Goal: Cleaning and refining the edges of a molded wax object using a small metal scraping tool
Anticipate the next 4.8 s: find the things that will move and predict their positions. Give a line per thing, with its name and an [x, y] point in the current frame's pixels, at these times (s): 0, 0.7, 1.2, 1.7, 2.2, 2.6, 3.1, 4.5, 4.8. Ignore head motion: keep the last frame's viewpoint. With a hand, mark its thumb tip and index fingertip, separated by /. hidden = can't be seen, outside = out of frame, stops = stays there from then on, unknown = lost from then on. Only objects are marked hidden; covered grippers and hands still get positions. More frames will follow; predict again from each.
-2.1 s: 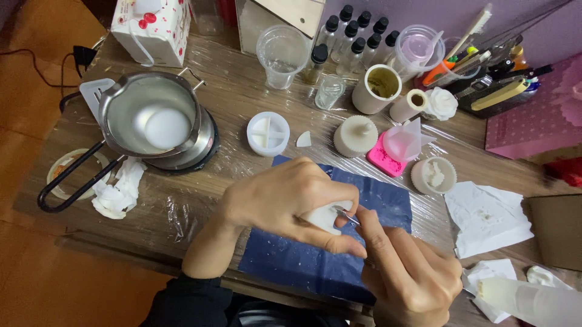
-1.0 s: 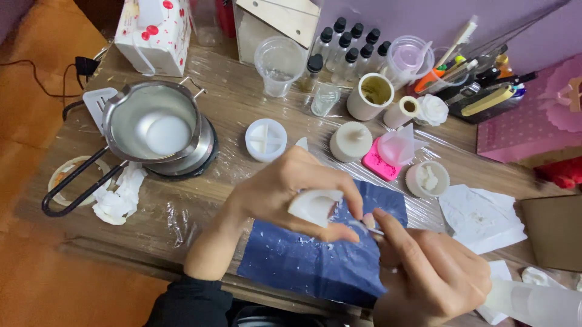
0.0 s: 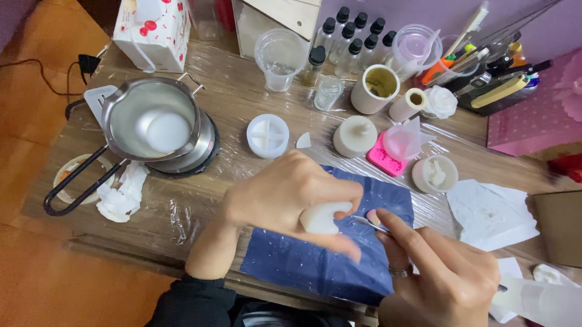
white curved wax piece: [322, 217] [323, 193] [327, 186] [334, 183] [346, 183] [338, 176] [314, 193] [324, 180] [327, 181]
small metal scraping tool: [367, 223] [319, 211] [322, 208] [329, 206] [339, 203] [337, 193] [368, 215] [321, 202] [323, 203]
left hand: [357, 262]/[334, 215] [307, 186]/[337, 206] [331, 158]/[329, 198] [336, 152]/[339, 199] [346, 149]/[354, 200] [336, 135]/[359, 193] [363, 214]/[336, 210] [323, 146]/[346, 198] [325, 148]/[348, 201]
right hand: [384, 226]/[380, 212] [327, 226]/[328, 204] [333, 227]/[328, 201] [341, 232]/[335, 203] [358, 226]/[342, 202] [343, 207]/[342, 193] [370, 226]/[372, 212] [332, 223]/[327, 197] [332, 222]/[328, 198]

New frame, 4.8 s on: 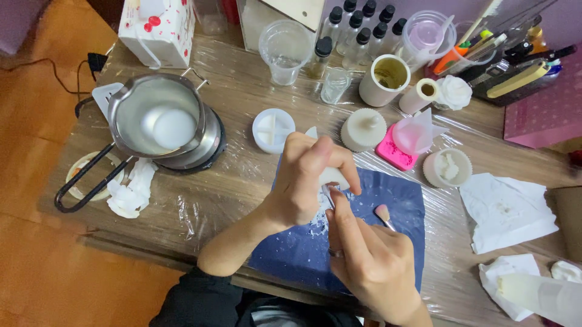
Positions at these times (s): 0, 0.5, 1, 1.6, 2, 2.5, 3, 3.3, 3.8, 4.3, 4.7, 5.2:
white curved wax piece: [332, 177] [324, 176] [330, 175] [328, 173] [332, 188] [335, 204] [321, 170] [314, 171] [306, 179] [314, 189] [307, 196] [319, 195]
small metal scraping tool: [329, 199] [326, 194] [333, 192] [377, 189] [385, 192] [358, 192] [331, 192] [327, 201] [321, 211] [319, 214] [309, 214] [320, 210]
left hand: [329, 143]/[354, 197] [322, 144]/[354, 198] [331, 141]/[357, 197] [331, 130]/[359, 182] [377, 194]/[355, 200] [382, 220]/[338, 219] [330, 122]/[350, 185] [314, 123]/[344, 193] [306, 130]/[338, 200] [319, 148]/[345, 211] [299, 154]/[338, 217] [301, 151]/[353, 205]
right hand: [338, 219]/[334, 194] [334, 214]/[333, 193] [336, 203]/[338, 202] [388, 191]/[385, 175] [398, 187]/[390, 175] [413, 202]/[407, 182] [359, 234]/[344, 203] [336, 240]/[325, 202] [343, 241]/[329, 208] [342, 244]/[327, 206] [337, 257]/[320, 211] [344, 234]/[330, 209]

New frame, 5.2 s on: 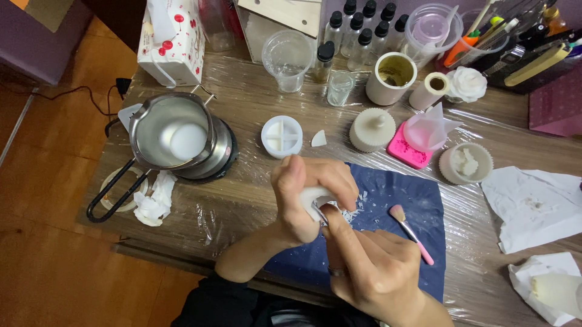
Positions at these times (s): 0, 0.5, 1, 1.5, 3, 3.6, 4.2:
white curved wax piece: [313, 199] [283, 181] [301, 193] [298, 189] [297, 186] [300, 195] [305, 195]
small metal scraping tool: [320, 213] [312, 214] [310, 214] [308, 210] [309, 210] stops
left hand: [292, 158]/[349, 207] [248, 138]/[313, 198] [303, 162]/[318, 212] [295, 157]/[320, 208] [296, 157]/[319, 206] [292, 165]/[323, 213] [296, 163]/[330, 209]
right hand: [344, 237]/[329, 213] [330, 237]/[321, 208] [338, 245]/[317, 208] [340, 234]/[318, 201] [326, 232]/[319, 205] [338, 236]/[322, 207] [345, 237]/[325, 207]

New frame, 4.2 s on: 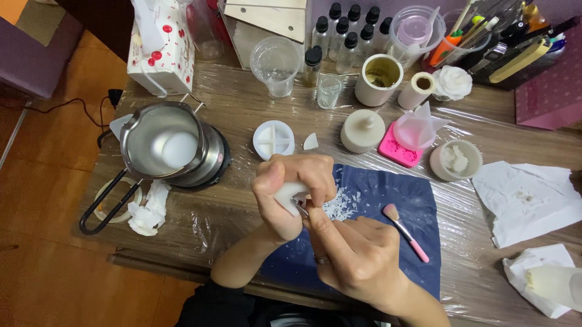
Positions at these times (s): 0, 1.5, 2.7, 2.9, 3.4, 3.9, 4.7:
white curved wax piece: [289, 194] [282, 185] [302, 181] [298, 178] [283, 177] [297, 176] [331, 163]
small metal scraping tool: [301, 210] [303, 204] [310, 198] [312, 190] [334, 201] [341, 209] [366, 169]
left hand: [278, 164]/[315, 208] [269, 151]/[309, 198] [286, 153]/[334, 185] [270, 152]/[334, 175] [305, 186]/[326, 188] [287, 145]/[326, 184] [366, 189]/[357, 154]
right hand: [334, 235]/[313, 206] [317, 223]/[310, 197] [316, 216]/[312, 201] [321, 207]/[315, 197] [347, 217]/[337, 202] [348, 221]/[343, 209] [385, 179]/[379, 170]

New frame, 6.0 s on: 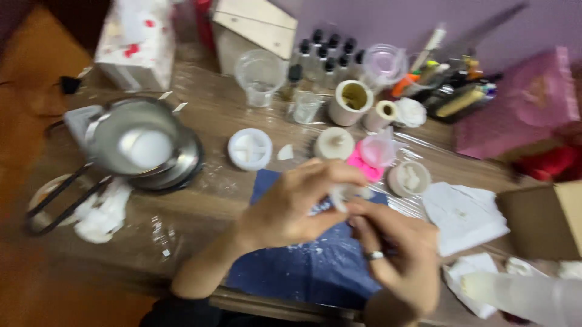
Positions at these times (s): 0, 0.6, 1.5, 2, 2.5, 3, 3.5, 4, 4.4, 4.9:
white curved wax piece: [347, 193] [325, 164] [325, 170] [325, 167] [322, 177] [319, 171] [325, 175] [326, 177] [330, 173] [325, 166]
small metal scraping tool: [349, 202] [340, 182] [338, 181] [340, 181] [337, 188] [332, 185] [331, 186] [334, 185] [333, 180] [331, 175]
left hand: [352, 215]/[361, 185] [346, 198]/[348, 164] [349, 194]/[344, 171] [348, 196]/[340, 166] [340, 194]/[342, 177] [343, 198]/[341, 168] [345, 200]/[344, 176] [344, 196]/[347, 178] [350, 188]/[350, 171] [352, 192]/[349, 163]
right hand: [356, 221]/[344, 210] [357, 212]/[344, 189] [367, 208]/[351, 180] [353, 203]/[350, 183] [357, 219]/[341, 186] [351, 215]/[349, 190] [362, 218]/[346, 190] [363, 222]/[344, 192] [363, 228]/[345, 189] [356, 200]/[346, 206]

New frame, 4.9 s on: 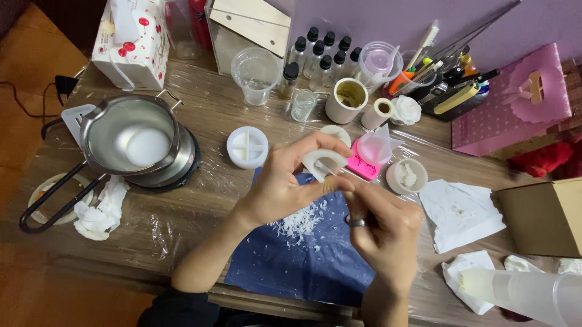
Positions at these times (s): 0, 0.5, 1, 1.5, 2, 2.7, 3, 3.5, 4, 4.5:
white curved wax piece: [323, 162] [328, 168] [318, 157] [328, 163] [326, 170] [324, 174] [321, 174] [324, 177] [323, 174] [320, 170]
small metal scraping tool: [329, 171] [335, 175] [337, 176] [339, 177] [336, 182] [332, 182] [336, 187] [337, 191] [332, 188] [329, 183]
left hand: [349, 187]/[346, 158] [354, 186]/[354, 163] [347, 190]/[344, 147] [351, 189]/[347, 154] [349, 191]/[348, 167] [345, 195]/[353, 175] [341, 192]/[343, 165] [340, 193]/[345, 171] stops
right hand: [354, 196]/[344, 202] [351, 200]/[345, 187] [358, 200]/[348, 179] [369, 211]/[357, 180] [368, 217]/[353, 186] [358, 205]/[344, 182] [367, 217]/[347, 188] [361, 214]/[348, 192] [360, 221]/[344, 187] [357, 214]/[341, 183]

